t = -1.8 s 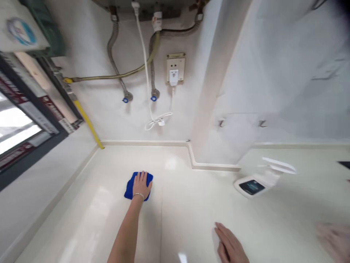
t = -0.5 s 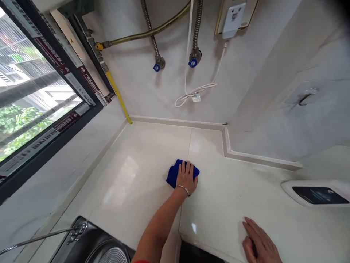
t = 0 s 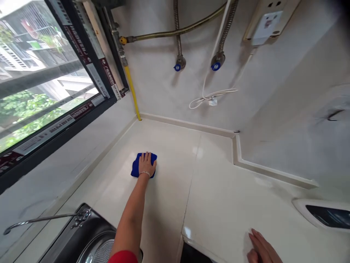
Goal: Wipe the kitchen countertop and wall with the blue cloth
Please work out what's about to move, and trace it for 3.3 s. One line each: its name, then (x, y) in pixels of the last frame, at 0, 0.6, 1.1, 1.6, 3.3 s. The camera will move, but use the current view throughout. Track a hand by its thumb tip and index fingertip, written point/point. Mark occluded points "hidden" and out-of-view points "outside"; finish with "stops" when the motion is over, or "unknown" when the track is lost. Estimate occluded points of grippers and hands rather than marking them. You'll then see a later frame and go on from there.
blue cloth: (144, 165) (112, 202) (182, 194) (192, 163) (207, 210)
left hand: (155, 161)/(149, 153) (126, 192)/(116, 184) (196, 203)/(198, 187) (206, 167)/(205, 157) (221, 217)/(225, 201)
right hand: (250, 252)/(251, 235) (249, 251)/(249, 233) (250, 246)/(249, 229) (254, 245)/(249, 227) (249, 245)/(247, 228)

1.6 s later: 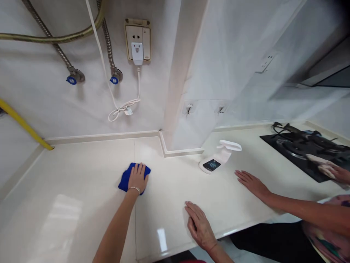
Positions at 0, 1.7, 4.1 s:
blue cloth: (134, 178) (156, 219) (134, 211)
left hand: (147, 175)/(144, 165) (169, 214)/(166, 198) (145, 214)/(143, 197)

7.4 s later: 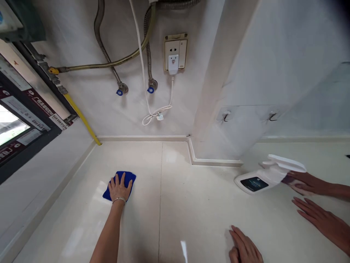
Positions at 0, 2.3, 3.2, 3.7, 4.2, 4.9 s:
blue cloth: (120, 186) (155, 148) (80, 201) (118, 217) (177, 229) outside
left hand: (130, 180)/(123, 174) (162, 148)/(160, 143) (91, 188)/(81, 188) (130, 210)/(121, 200) (191, 234)/(182, 214) outside/(133, 259)

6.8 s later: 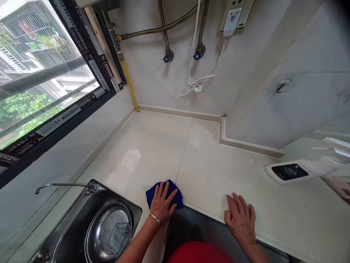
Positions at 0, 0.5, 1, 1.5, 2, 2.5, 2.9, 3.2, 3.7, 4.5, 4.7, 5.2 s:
blue cloth: (164, 197) (172, 168) (157, 189) (152, 209) (162, 180) (164, 175) (165, 202) (154, 246) outside outside outside (148, 219)
left hand: (174, 204)/(177, 190) (182, 174)/(182, 162) (164, 197)/(170, 185) (158, 219)/(167, 203) (171, 183)/(172, 172) (175, 180)/(174, 168) (177, 207)/(174, 190) (168, 246)/(161, 227) outside outside outside (159, 218)/(154, 201)
right hand: (230, 211)/(228, 196) (232, 211)/(229, 195) (232, 212)/(228, 196) (230, 210)/(229, 195) (231, 211)/(228, 196) (232, 211)/(229, 196) (215, 201)/(211, 190) (195, 193)/(190, 182) (196, 193)/(190, 183) (195, 194)/(190, 182) stops

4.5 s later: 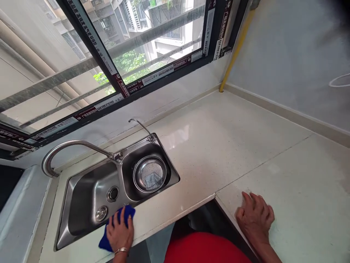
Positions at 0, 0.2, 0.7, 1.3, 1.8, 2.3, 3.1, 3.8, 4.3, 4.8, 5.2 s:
blue cloth: (117, 228) (141, 212) (181, 185) (184, 157) (161, 130) (164, 132) (201, 172) (166, 130) (160, 120) (163, 126) (177, 137)
left hand: (127, 217)/(122, 209) (151, 207)/(149, 195) (190, 192)/(194, 178) (192, 166)/(196, 154) (171, 129)/(168, 124) (174, 132)/(170, 125) (209, 186)/(216, 173) (175, 132)/(175, 126) (168, 121)/(168, 117) (172, 126)/(169, 120) (190, 139)/(186, 132)

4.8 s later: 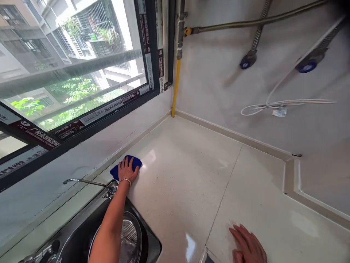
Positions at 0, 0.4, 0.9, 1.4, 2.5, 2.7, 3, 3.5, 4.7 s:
blue cloth: (126, 168) (146, 182) (150, 191) (150, 191) (150, 191) (150, 191) (150, 191) (151, 186) (176, 215)
left hand: (137, 167)/(132, 158) (161, 180)/(155, 171) (191, 191)/(198, 183) (212, 204)/(213, 198) (239, 219)/(246, 219) (243, 231)/(249, 226) (191, 198)/(193, 188) (162, 182)/(156, 171) (181, 217)/(183, 201)
right hand: (238, 250)/(232, 229) (236, 246)/(230, 228) (217, 257)/(197, 235) outside outside outside outside/(187, 253) outside/(258, 246) (257, 262)/(259, 243)

